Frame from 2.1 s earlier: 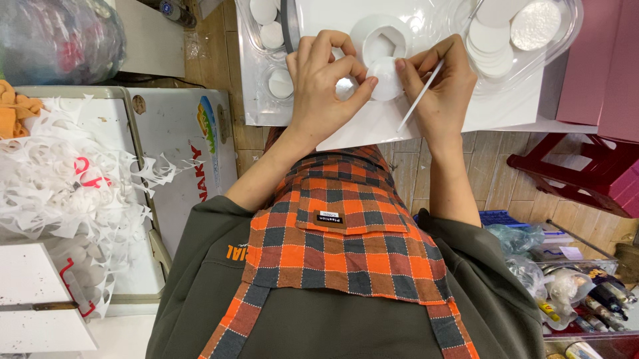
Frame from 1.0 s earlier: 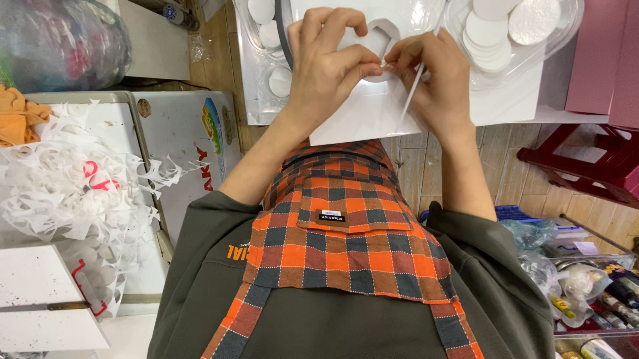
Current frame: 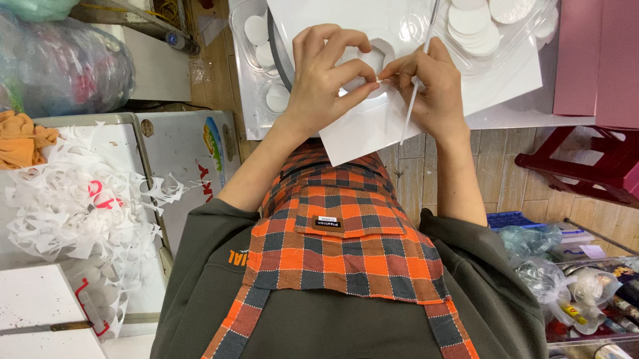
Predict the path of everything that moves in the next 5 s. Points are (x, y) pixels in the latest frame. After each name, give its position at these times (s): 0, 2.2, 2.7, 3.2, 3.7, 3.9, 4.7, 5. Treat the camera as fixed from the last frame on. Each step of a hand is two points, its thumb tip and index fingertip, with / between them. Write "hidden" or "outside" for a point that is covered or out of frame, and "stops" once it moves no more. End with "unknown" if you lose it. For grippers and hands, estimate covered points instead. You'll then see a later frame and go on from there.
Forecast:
thin white brush: (416, 84) (431, 102) (469, 91) (511, 80) (420, 155) (432, 153) (431, 95) (428, 93)
glossy white board: (404, 45) (402, 49) (402, 49) (410, 48) (412, 57) (411, 56) (408, 51) (408, 51)
clear plastic tray of white discs: (485, 18) (482, 38) (482, 38) (493, 27) (488, 27) (489, 27) (490, 39) (490, 39)
white paper disc: hidden (389, 86) (345, 98) (351, 107) (353, 121) (355, 118) (377, 95) (374, 95)
left hand: (375, 87)/(364, 82) (373, 100)/(361, 84) (333, 80)/(337, 87) (347, 87)/(338, 93) (347, 104)/(339, 109) (353, 102)/(342, 105) (366, 83)/(351, 88) (362, 83)/(348, 89)
right hand: (395, 78)/(405, 83) (402, 75)/(413, 59) unknown

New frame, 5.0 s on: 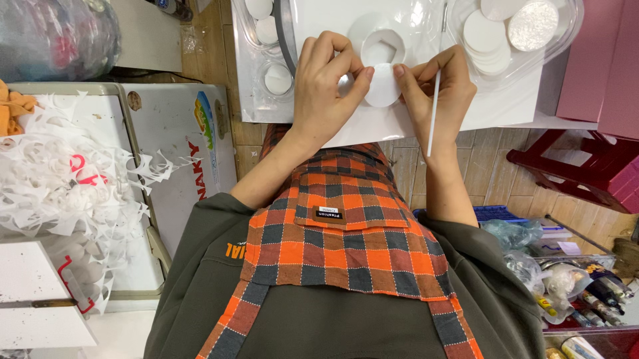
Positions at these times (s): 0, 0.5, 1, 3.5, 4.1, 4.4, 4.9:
thin white brush: (437, 88) (430, 89) (427, 90) hidden (482, 122) (508, 67) (519, 41)
white paper flower: (381, 47) (381, 47) (381, 47) (375, 42) (373, 48) (370, 56) (374, 53)
clear plastic tray of white discs: (511, 35) (511, 35) (511, 35) (495, 49) (500, 53) stops
left hand: (370, 71)/(355, 76) (367, 62)/(352, 70) (366, 64)/(352, 73) (371, 64)/(365, 57) (362, 64)/(361, 60) (339, 48)/(359, 42) (348, 57)/(357, 50)

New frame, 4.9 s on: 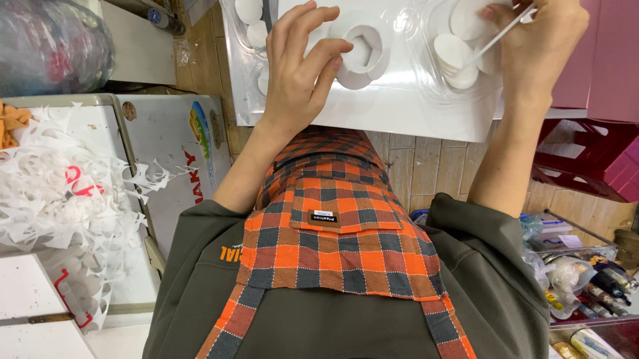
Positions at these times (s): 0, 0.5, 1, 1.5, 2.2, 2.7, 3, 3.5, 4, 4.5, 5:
thin white brush: (502, 34) (516, 26) (412, 100) (409, 94) (404, 91) (398, 99) (408, 90) (406, 88) (509, 28) (540, 49) (582, 57)
clear plastic tray of white discs: (474, 50) (474, 50) (474, 50) (474, 50) (474, 50) (487, 37) (491, 33) (491, 31) (486, 40) (476, 54) (469, 62)
white paper disc: (473, 19) (499, 45) (364, 89) (362, 84) (362, 85) (361, 83) (369, 83) hidden hidden hidden hidden
white paper disc: hidden hidden (488, 15) (488, 15) (488, 15) (488, 15) (488, 15) (488, 15) (475, 13) (476, 27) (403, 44)
left hand: (337, 56)/(346, 49) (348, 64)/(346, 51) (354, 73)/(342, 75) (350, 67)/(337, 73) (355, 78)/(354, 70) (357, 82)/(349, 73) (359, 84)/(354, 75) (357, 82)/(347, 75) (357, 73)/(350, 66) (353, 75)/(348, 64) (344, 77)/(332, 78)
right hand: (486, 11)/(508, 3) (526, 19)/(539, 7) (369, 79)/(407, 85) (379, 65)/(406, 79) (374, 69)/(401, 79) (378, 79)/(393, 87) (386, 80)/(401, 89) (388, 76)/(397, 66) (486, 17)/(517, 9) (493, 25)/(506, 17) outside

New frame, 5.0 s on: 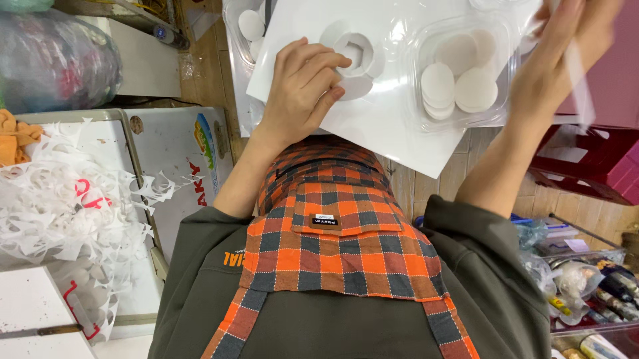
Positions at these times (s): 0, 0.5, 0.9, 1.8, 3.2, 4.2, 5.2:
thin white brush: (573, 65) (603, 24) (421, 151) (419, 125) (420, 109) (417, 105) (416, 100)
white paper flower: (351, 58) (359, 71) (359, 71) (358, 72) (370, 61) (370, 61) (376, 67)
glossy white board: (394, 60) (397, 59) (397, 59) (394, 51) (407, 41) (407, 41) (401, 42)
clear plastic tray of white discs: (463, 72) (482, 44) (482, 44) (485, 25) (483, 23) (483, 23) (469, 29)
white paper disc: (398, 57) (327, 75) (335, 80) (370, 118) (364, 92) (364, 95) (372, 91)
left hand: (343, 88)/(332, 90) (319, 82)/(329, 61) (325, 84)/(328, 73) (364, 119)/(348, 112) (353, 84)/(341, 90) (355, 89)/(341, 95) (368, 91)/(359, 86)
right hand: outside outside/(543, 7) (404, 126)/(408, 127) (389, 108)/(398, 100) (383, 80)/(409, 83) (379, 81)/(408, 78) (394, 86)/(408, 93)

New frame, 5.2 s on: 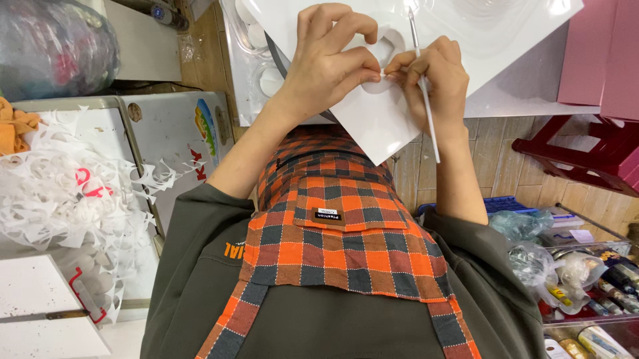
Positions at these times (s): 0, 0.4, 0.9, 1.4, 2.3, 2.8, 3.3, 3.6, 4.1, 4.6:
thin white brush: (423, 88) (428, 77) (475, 49) (537, 12) (415, 128) (523, 20) (521, 4) (481, 84) (421, 101) (419, 97)
white paper flower: (381, 52) (379, 47) (358, 57) (356, 53) (354, 54) (358, 55) (356, 47) (361, 48) (371, 51) (371, 51)
glossy white board: (409, 25) (400, 4) (397, 10) (399, 23) (402, 33) (403, 35) (401, 34) (405, 28) (413, 26) (413, 26)
clear plastic tray of white discs: (484, 10) outside outside (481, 3) outside (489, 10) (495, 16) outside (498, 4) (498, 4)
white paper disc: hidden hidden hidden hidden hidden outside (490, 10) (429, 66) (365, 87) (367, 86)
left hand: (372, 79)/(363, 73) (372, 89)/(370, 64) (353, 82)/(350, 74) (361, 76)/(348, 69) (360, 81)/(346, 69) (341, 83)/(349, 62) (349, 82)/(350, 62) (351, 86)/(350, 55) (353, 74)/(339, 79) (355, 73)/(341, 78)
right hand: (400, 72)/(415, 80) (399, 61)/(409, 65) unknown

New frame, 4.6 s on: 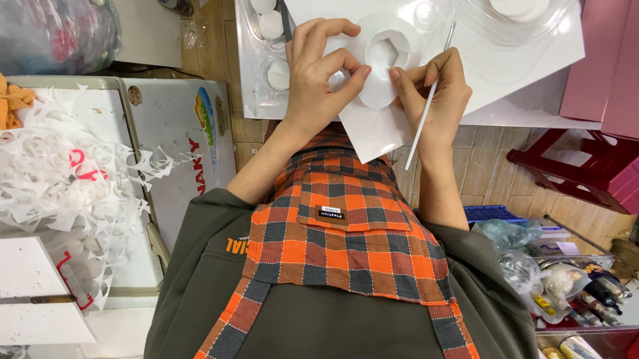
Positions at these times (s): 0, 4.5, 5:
left hand: (367, 73)/(352, 78) (340, 15)/(346, 7) (340, 14)/(345, 10)

